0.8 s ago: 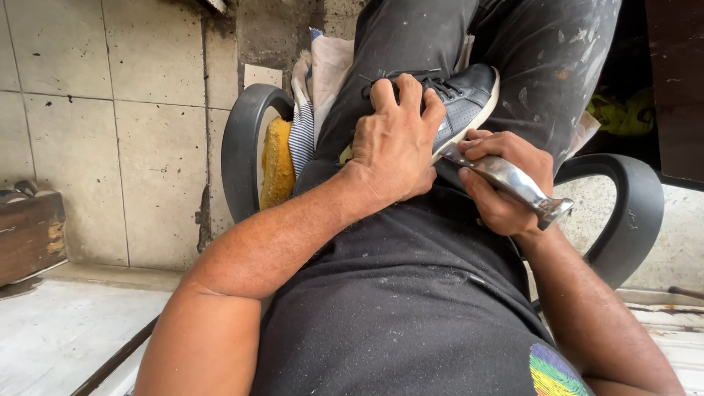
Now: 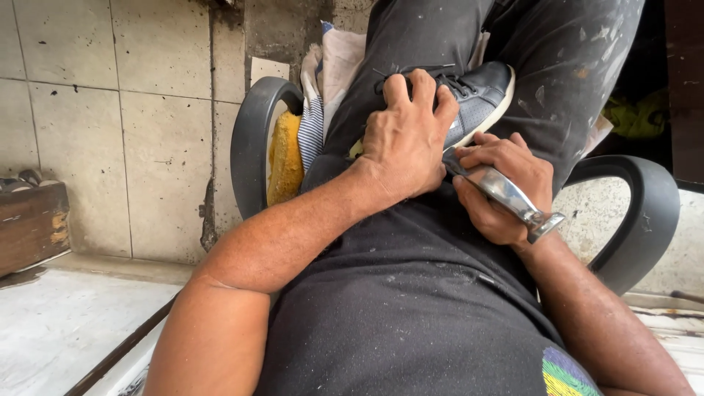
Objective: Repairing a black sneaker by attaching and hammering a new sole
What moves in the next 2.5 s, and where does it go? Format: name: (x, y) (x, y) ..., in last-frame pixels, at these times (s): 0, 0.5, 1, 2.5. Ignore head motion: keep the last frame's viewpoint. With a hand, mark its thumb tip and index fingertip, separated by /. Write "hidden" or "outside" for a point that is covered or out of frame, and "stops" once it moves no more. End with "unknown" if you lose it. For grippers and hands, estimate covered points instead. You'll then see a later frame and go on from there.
black sneaker with white sole: (445, 113) (448, 112) (449, 115) (473, 47)
silver metal-handled knife tool: (500, 191) (564, 139) (593, 107) (678, 97)
left hand: (436, 150)/(444, 86) (442, 160)/(443, 85) (437, 164)/(434, 89) (499, 61)/(543, 15)
right hand: (458, 176)/(464, 162) (513, 125)/(520, 115) (543, 104)/(548, 95) (645, 103)/(665, 76)

